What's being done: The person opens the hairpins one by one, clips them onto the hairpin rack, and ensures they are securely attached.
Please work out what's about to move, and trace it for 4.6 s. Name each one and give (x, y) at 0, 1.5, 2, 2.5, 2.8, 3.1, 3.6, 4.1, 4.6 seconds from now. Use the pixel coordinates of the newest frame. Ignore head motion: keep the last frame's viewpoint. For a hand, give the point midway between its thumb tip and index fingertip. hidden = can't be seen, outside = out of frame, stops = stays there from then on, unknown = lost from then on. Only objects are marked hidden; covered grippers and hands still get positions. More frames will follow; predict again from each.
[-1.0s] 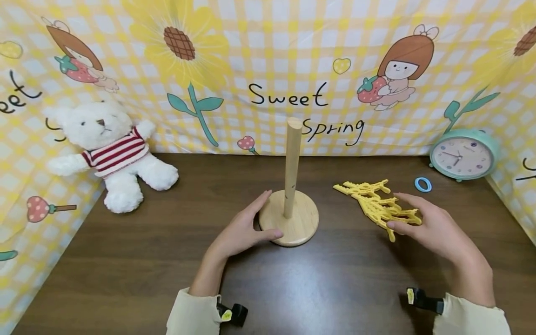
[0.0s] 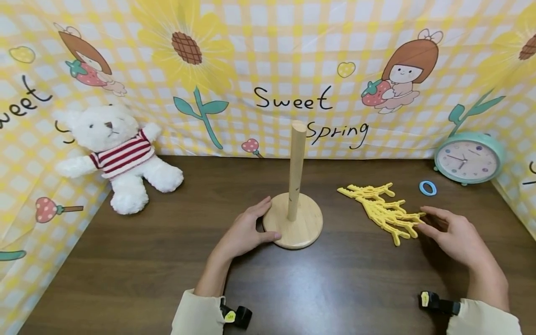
yellow hair clip: (394, 211) (412, 197) (392, 187) (359, 188) (343, 184) (323, 179) (299, 178) (296, 174) (300, 172)
right hand: (406, 214) (429, 199) (411, 190) (380, 187) (360, 183) (343, 179) (319, 176) (314, 175) (317, 172)

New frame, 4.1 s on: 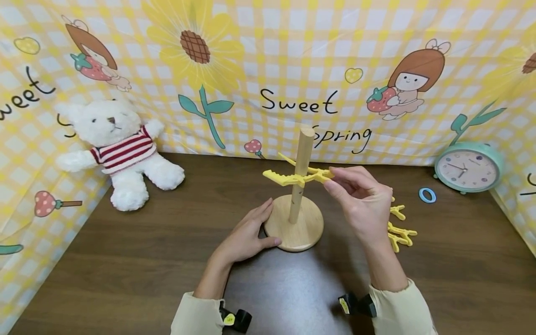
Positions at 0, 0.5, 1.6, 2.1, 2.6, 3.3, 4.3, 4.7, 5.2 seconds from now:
yellow hair clip: (379, 208) (379, 208) (379, 208) (379, 208) (379, 208) (379, 208) (379, 210) (378, 209) (379, 186)
right hand: (319, 178) (323, 175) (356, 183) (371, 189) (385, 193) (389, 202) (383, 211) (384, 208) (390, 193)

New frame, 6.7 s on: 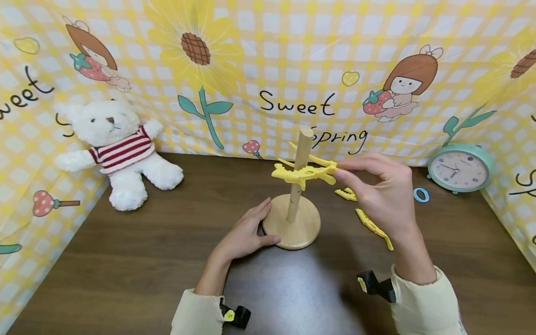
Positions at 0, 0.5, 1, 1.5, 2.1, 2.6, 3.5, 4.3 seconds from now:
right hand: (326, 172) (314, 171) (316, 170) (317, 168) (341, 168) (364, 178) (369, 193) (365, 198)

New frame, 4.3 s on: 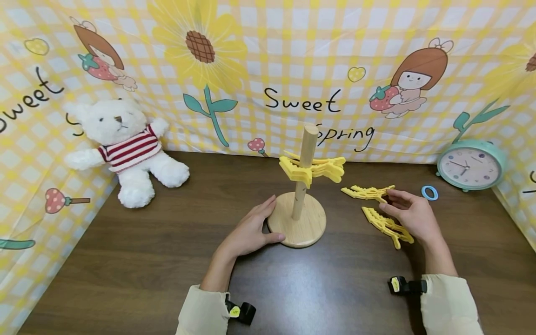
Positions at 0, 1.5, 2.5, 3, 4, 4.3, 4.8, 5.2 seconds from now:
yellow hair clip: (363, 195) (369, 188) (375, 161) (356, 165) (310, 165) stops
right hand: (372, 196) (376, 193) (398, 170) (374, 172) (329, 173) (329, 172) (333, 164) (336, 164)

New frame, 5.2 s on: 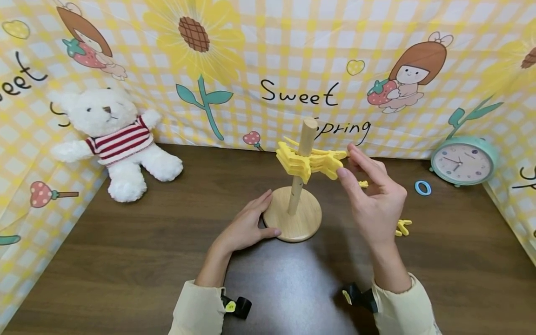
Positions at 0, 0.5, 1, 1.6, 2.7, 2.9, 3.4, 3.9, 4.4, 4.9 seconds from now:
yellow hair clip: (363, 184) (363, 184) (363, 184) (363, 184) (373, 182) (372, 182) (370, 181) (370, 173) (370, 163) (380, 148)
right hand: (334, 160) (357, 158) (383, 159) (378, 173) (374, 185) (373, 186) (372, 186) (372, 178) (377, 170) (393, 156)

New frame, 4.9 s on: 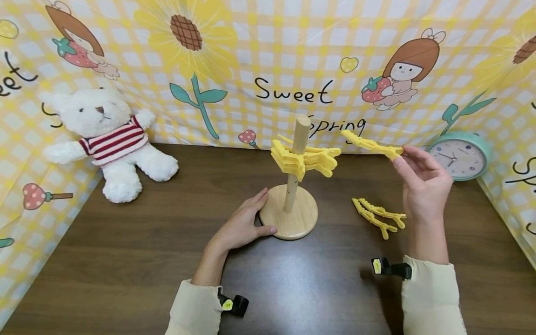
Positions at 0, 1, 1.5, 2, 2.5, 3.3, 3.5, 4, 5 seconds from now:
yellow hair clip: (372, 146) (345, 152) (319, 153) (300, 149) (303, 147) stops
right hand: (388, 154) (365, 154) (340, 157) (324, 154) (323, 152) (331, 156) (335, 160) (368, 178) (388, 206)

